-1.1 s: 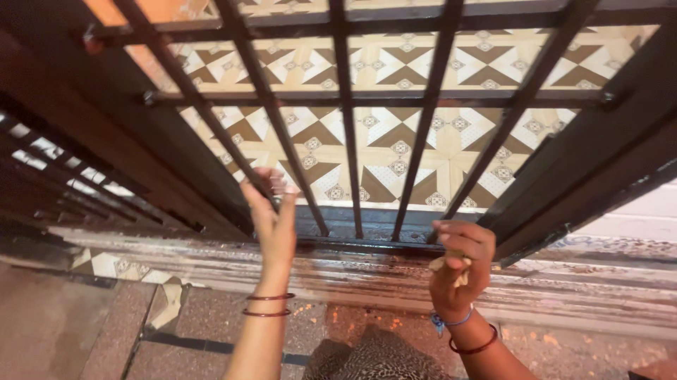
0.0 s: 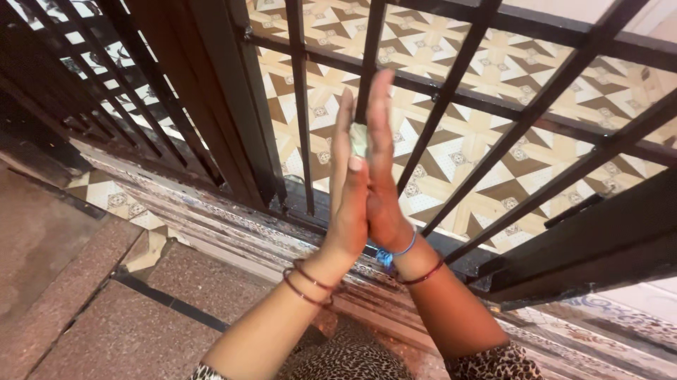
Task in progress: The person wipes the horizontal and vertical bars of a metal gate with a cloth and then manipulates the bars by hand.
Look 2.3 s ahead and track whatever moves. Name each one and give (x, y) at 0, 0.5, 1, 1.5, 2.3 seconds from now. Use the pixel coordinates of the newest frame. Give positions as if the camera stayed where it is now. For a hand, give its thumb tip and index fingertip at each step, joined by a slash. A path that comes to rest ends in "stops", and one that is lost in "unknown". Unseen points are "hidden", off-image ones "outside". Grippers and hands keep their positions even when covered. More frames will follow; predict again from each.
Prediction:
small pale cloth: (359, 140) (353, 128) (359, 131) (354, 207) (300, 84)
left hand: (353, 174)/(342, 99) (383, 106)/(381, 103) (384, 112)/(390, 110) (370, 195)/(365, 196) (299, 71)/(294, 48)
right hand: (363, 173)/(384, 98) (537, 266)/(595, 222) (536, 198)/(554, 181) (526, 185)/(525, 196) (519, 190)/(528, 194)

